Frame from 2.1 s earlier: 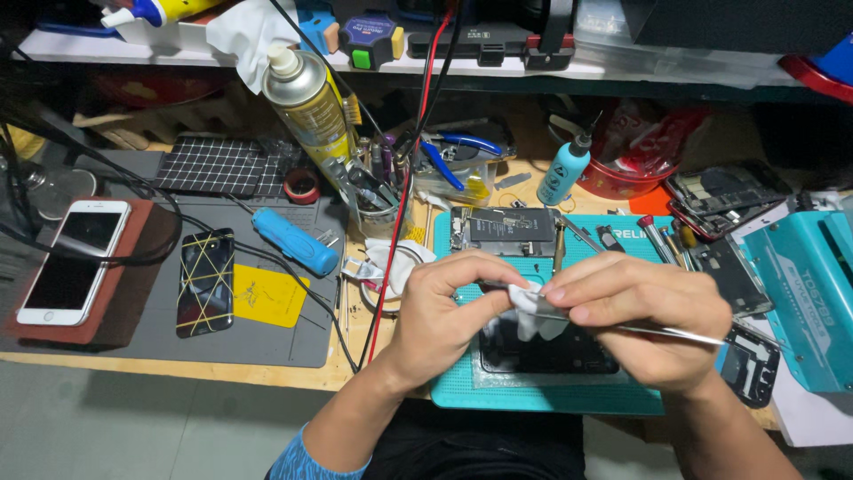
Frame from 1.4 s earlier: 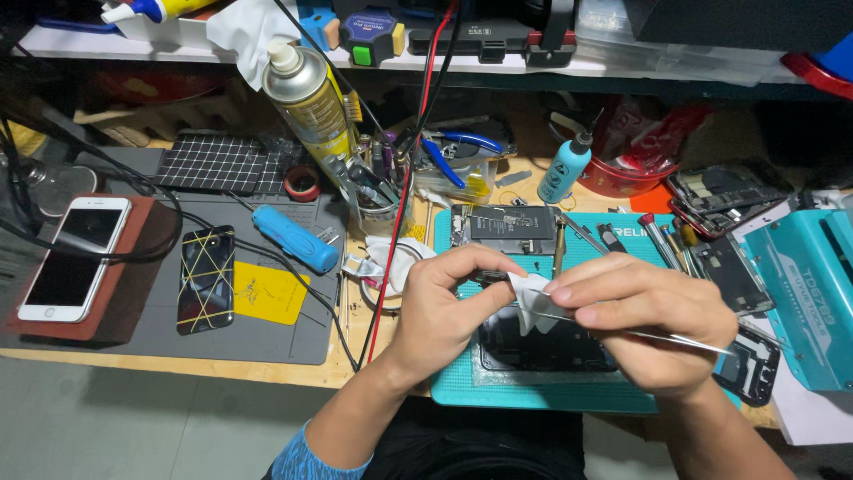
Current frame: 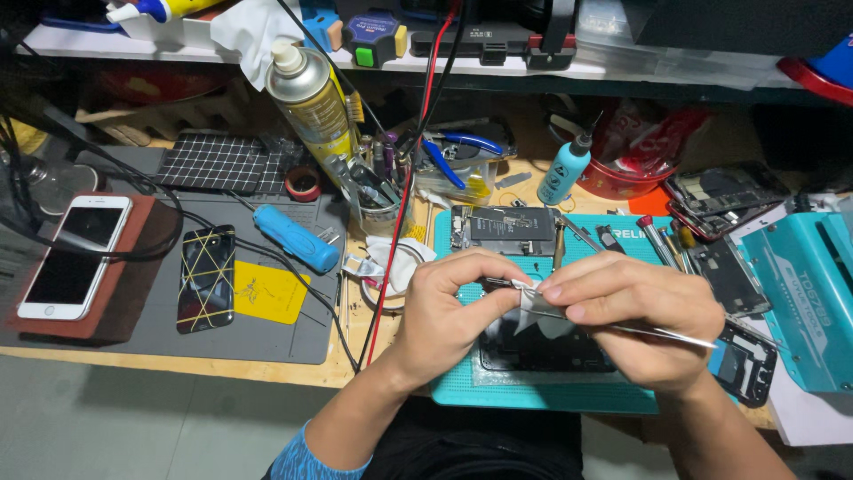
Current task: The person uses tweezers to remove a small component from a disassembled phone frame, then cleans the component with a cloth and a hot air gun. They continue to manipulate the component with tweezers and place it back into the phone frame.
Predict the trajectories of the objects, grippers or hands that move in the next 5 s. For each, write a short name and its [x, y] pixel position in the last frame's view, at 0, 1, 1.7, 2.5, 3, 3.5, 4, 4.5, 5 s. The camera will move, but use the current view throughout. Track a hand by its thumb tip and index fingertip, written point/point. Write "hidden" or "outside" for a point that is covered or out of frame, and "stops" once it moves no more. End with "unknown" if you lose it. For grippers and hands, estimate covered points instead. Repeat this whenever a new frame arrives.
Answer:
metal tweezers: [626, 328] [616, 288] [616, 256] [616, 274] [682, 266] [779, 277] [653, 293] [626, 295] [613, 295]
small white cloth: [533, 307] [532, 276] [549, 261] [543, 259] [597, 257] [686, 255] [674, 248] [662, 240] [662, 240]
small black phone component with flex cable: [501, 283] [500, 258] [513, 222] [512, 242] [548, 243] [598, 256] [534, 263] [522, 270] [517, 268]
left hand: [514, 296]/[521, 283] [512, 265]/[515, 251] [527, 233]/[534, 221] [527, 249]/[530, 232] [559, 251]/[560, 230] [585, 272]/[582, 259] [528, 280]/[522, 265] [513, 286]/[507, 272] [512, 282]/[508, 270]
right hand: [576, 316]/[580, 308] [565, 277]/[571, 274] [580, 246]/[584, 243] [551, 244]/[553, 235] [632, 237]/[637, 232] [795, 235]/[713, 245] [601, 288]/[612, 281] [572, 298]/[578, 287] [564, 294]/[569, 284]

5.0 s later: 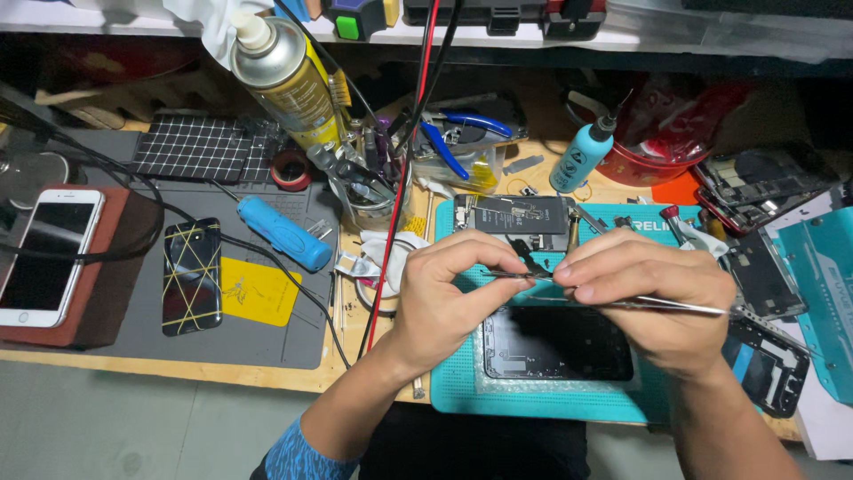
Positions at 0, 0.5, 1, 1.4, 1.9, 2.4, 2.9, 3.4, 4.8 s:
metal tweezers: [637, 304] [636, 299] [637, 304] [649, 310] [648, 315] [644, 322] [642, 328] [643, 337] [677, 335]
small black phone component with flex cable: [528, 269] [530, 271] [534, 276] [540, 280] [538, 280] [537, 281] [537, 284] [541, 291] [502, 259]
left hand: [522, 284]/[517, 271] [524, 282]/[515, 271] [528, 287]/[525, 272] [527, 290]/[526, 274] [525, 291]/[522, 274] [526, 290]/[526, 274] [524, 297]/[521, 279] [528, 300]/[527, 282] [499, 277]/[495, 262]
right hand: [580, 300]/[587, 289] [579, 296]/[588, 284] [578, 296]/[591, 290] [592, 298]/[604, 293] [586, 304]/[600, 295] [585, 305]/[598, 297] [589, 315]/[604, 306] [597, 313]/[604, 309] [617, 296]/[621, 288]

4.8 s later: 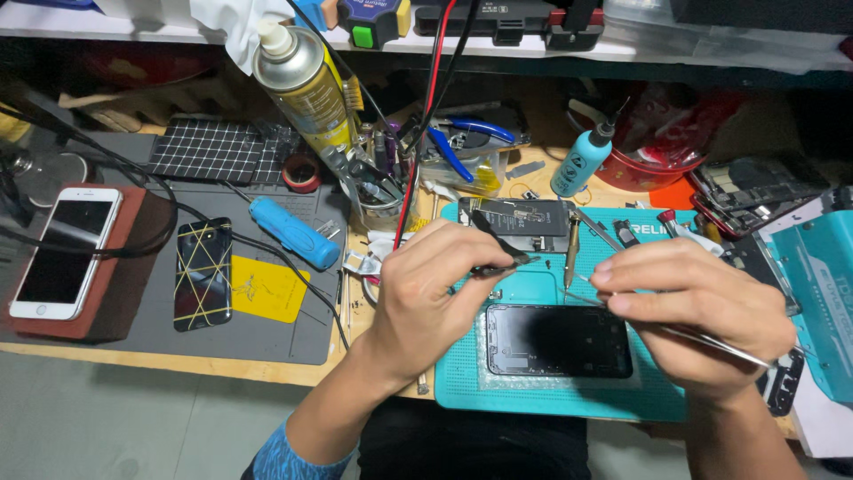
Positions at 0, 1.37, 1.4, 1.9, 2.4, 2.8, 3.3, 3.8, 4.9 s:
metal tweezers: [673, 329] [772, 335] stops
small black phone component with flex cable: [507, 253] [566, 245] [562, 242] [564, 289] [565, 322] [546, 310] hidden hidden hidden
black phone back housing: [557, 341] [546, 326] [544, 327] [549, 320] [626, 248] [597, 256] [543, 289] [542, 283] [532, 328]
left hand: [502, 273]/[499, 259] [536, 245]/[545, 235] [531, 243]/[539, 232] [487, 241]/[496, 224] [540, 320]/[542, 310] [532, 250]/[552, 223] [525, 246]/[569, 210] [536, 263]/[548, 205] [507, 246]/[582, 249]
right hand: [615, 292]/[619, 284] [568, 349]/[568, 285] [559, 357]/[555, 288] [539, 332]/[539, 287] [651, 224]/[641, 215] [622, 228]/[611, 217] [586, 240]/[606, 193] [546, 234]/[550, 184] [603, 218]/[566, 199]

